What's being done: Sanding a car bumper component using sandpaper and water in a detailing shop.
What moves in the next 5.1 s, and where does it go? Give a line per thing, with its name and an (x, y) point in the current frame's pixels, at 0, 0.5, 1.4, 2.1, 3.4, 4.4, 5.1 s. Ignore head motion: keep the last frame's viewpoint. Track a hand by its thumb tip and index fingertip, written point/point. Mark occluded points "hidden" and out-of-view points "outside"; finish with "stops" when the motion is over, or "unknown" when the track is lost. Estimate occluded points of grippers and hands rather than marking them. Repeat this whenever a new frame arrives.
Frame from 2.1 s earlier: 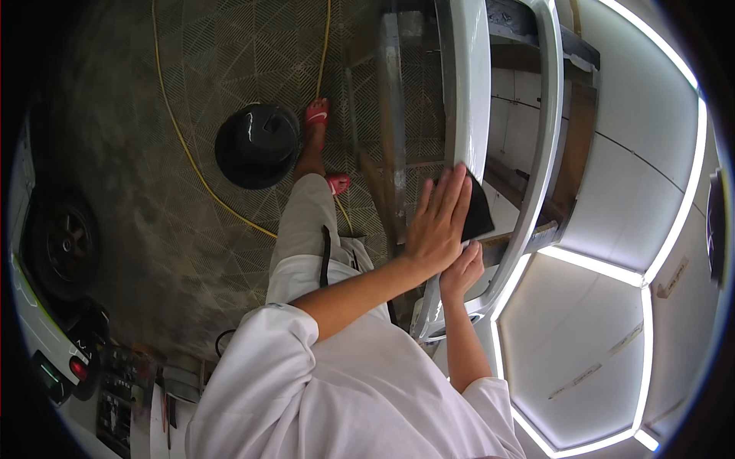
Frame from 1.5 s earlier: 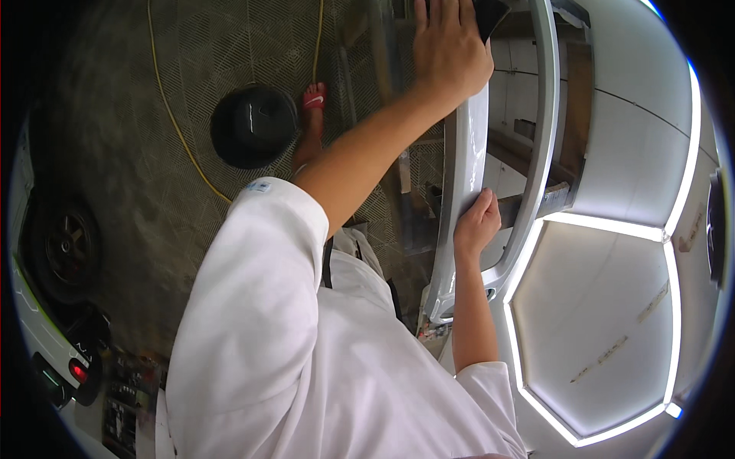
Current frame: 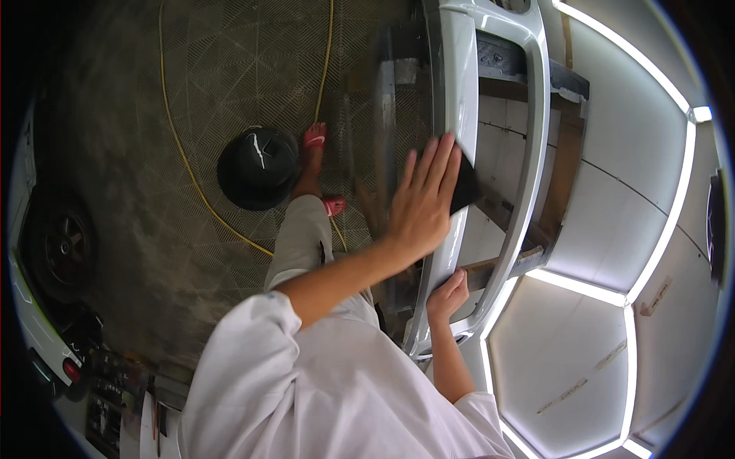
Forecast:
black sandpaper sheet: (462, 181) (468, 204) (474, 148) (473, 87) (450, 245) (447, 226) (446, 256)
left hand: (445, 193)/(451, 150) (457, 219)/(456, 175) (460, 166)/(455, 119) (468, 111)/(450, 60) (438, 254)/(457, 218) (450, 236)/(440, 198) (440, 270)/(440, 227)
right hand: (460, 272)/(448, 269) (463, 264)/(453, 260) (462, 258)/(451, 262) (460, 271)/(449, 268) (468, 270)/(454, 260) (475, 276)/(457, 266) (474, 276)/(455, 273)

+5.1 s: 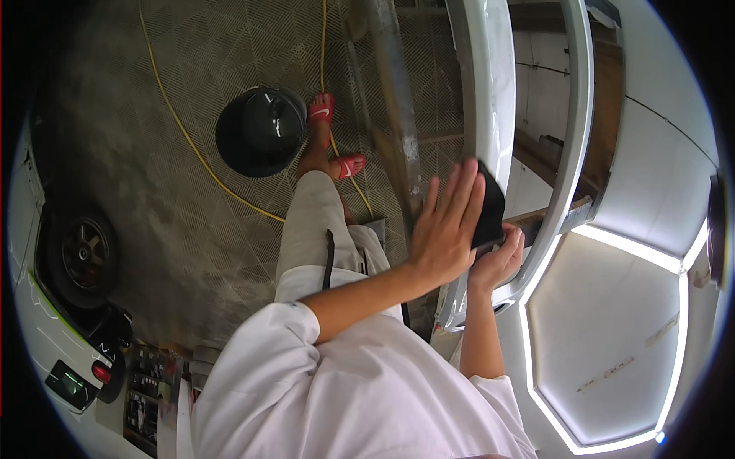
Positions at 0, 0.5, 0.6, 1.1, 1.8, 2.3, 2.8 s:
black sandpaper sheet: (487, 207) (493, 117) (497, 3) outside (518, 81) (509, 260) (474, 243)
left hand: (479, 225)/(477, 167) (486, 148)/(470, 72) (488, 41)/outside outside (508, 120)/(489, 35) (506, 283)/(517, 243) (569, 12)/(551, 7)
right hand: (519, 232)/(496, 229) (505, 232)/(489, 234) (504, 232)/(489, 232) (503, 231)/(488, 233) (506, 229)/(491, 229) (543, 270)/(539, 230) (476, 243)/(476, 216)

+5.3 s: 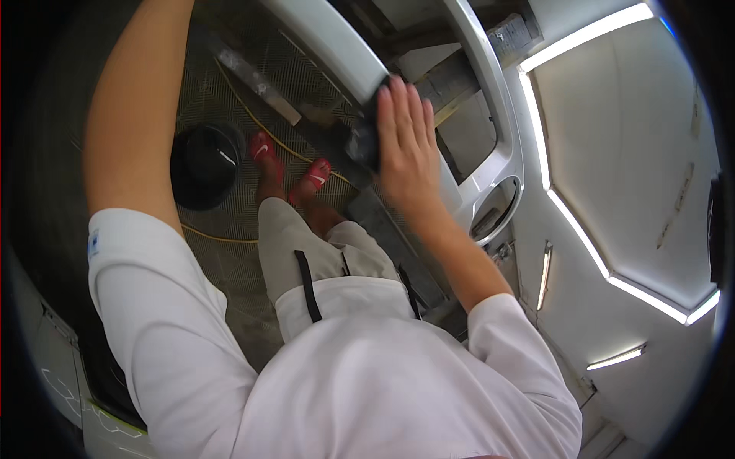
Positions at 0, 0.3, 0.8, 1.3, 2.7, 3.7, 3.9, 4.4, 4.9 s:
black sandpaper sheet: (370, 126) (314, 78) (326, 80) (387, 153) (399, 200) (348, 142) (218, 6) (268, 3) (314, 55)
right hand: (387, 138)/(388, 90) (355, 112)/(383, 61) (337, 122)/(382, 78) (375, 166)/(425, 138) (387, 197)/(408, 169) (350, 145)/(381, 106) (241, 37)/outside (279, 36)/outside (308, 92)/(360, 59)

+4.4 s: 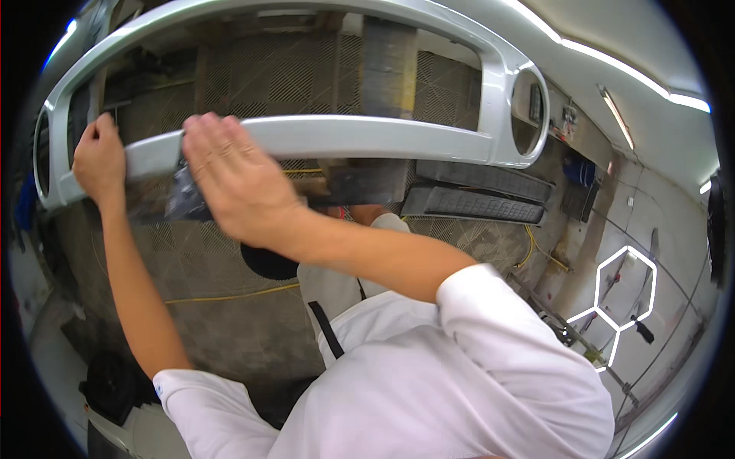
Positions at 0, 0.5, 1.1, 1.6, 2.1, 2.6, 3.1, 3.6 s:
black sandpaper sheet: (191, 187) (257, 182) (401, 175) (442, 163) (291, 176) (172, 175) (105, 171) (94, 166)
left hand: (100, 122)/(101, 128) (93, 134)/(98, 141) (81, 148)/(89, 154) (77, 143)/(85, 152) (93, 135)/(101, 141) (84, 129)/(96, 124) (223, 260)/(227, 253) (303, 288)/(307, 285)
right hand: (225, 189)/(213, 134) (285, 199)/(288, 138) (394, 183)/(418, 133) (424, 173)/(469, 134) (328, 183)/(316, 129) (210, 159)/(164, 127) (127, 160)/(86, 160) (112, 155)/(77, 151)

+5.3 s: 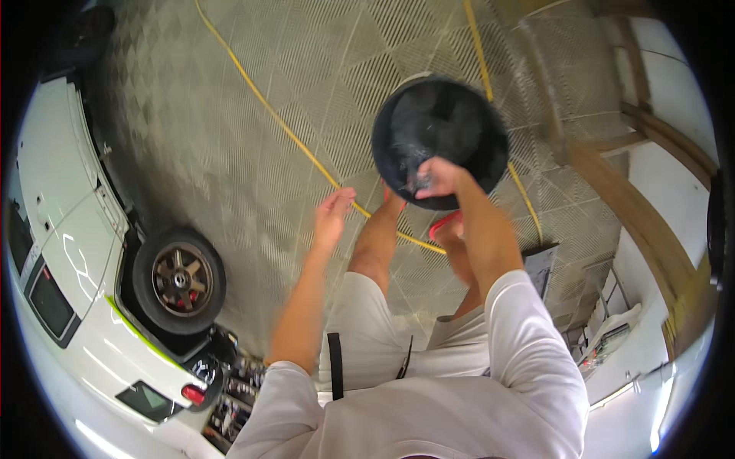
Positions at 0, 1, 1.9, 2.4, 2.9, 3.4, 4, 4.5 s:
black sandpaper sheet: (418, 174) hidden (673, 374) (661, 312) (679, 274) (702, 220) hidden hidden

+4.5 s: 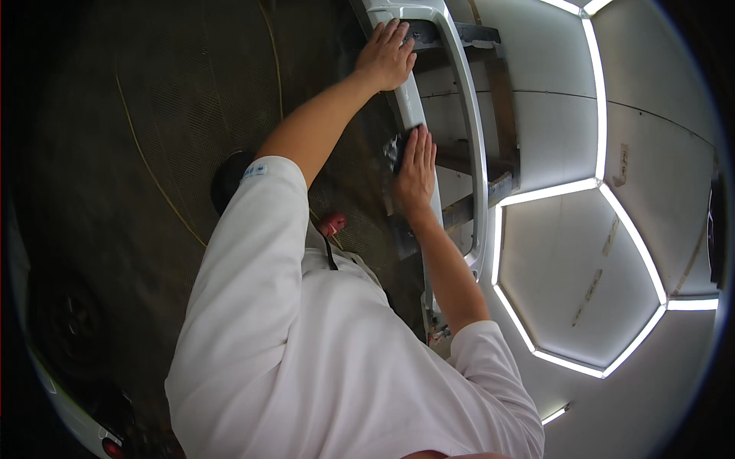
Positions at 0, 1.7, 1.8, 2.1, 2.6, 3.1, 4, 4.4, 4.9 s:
black sandpaper sheet: (399, 150) (136, 274) (123, 277) (105, 233) (132, 130) (294, 124) (352, 39) (352, 41) (371, 87)
left hand: (413, 55)/(409, 35) (136, 286)/(140, 281) (119, 292)/(122, 286) (89, 266)/(81, 252) (111, 174)/(114, 160) (231, 87)/(248, 73) (343, 19)/(383, 7) (329, 25)/(345, 15) (329, 16)/(343, 6)
right hand: (406, 162)/(419, 133) (152, 269)/(147, 254) (131, 271)/(125, 257) (110, 249)/(102, 229) (127, 137)/(130, 119) (290, 113)/(281, 121) (333, 38)/(378, 44) (347, 36)/(375, 49) (370, 83)/(401, 96)

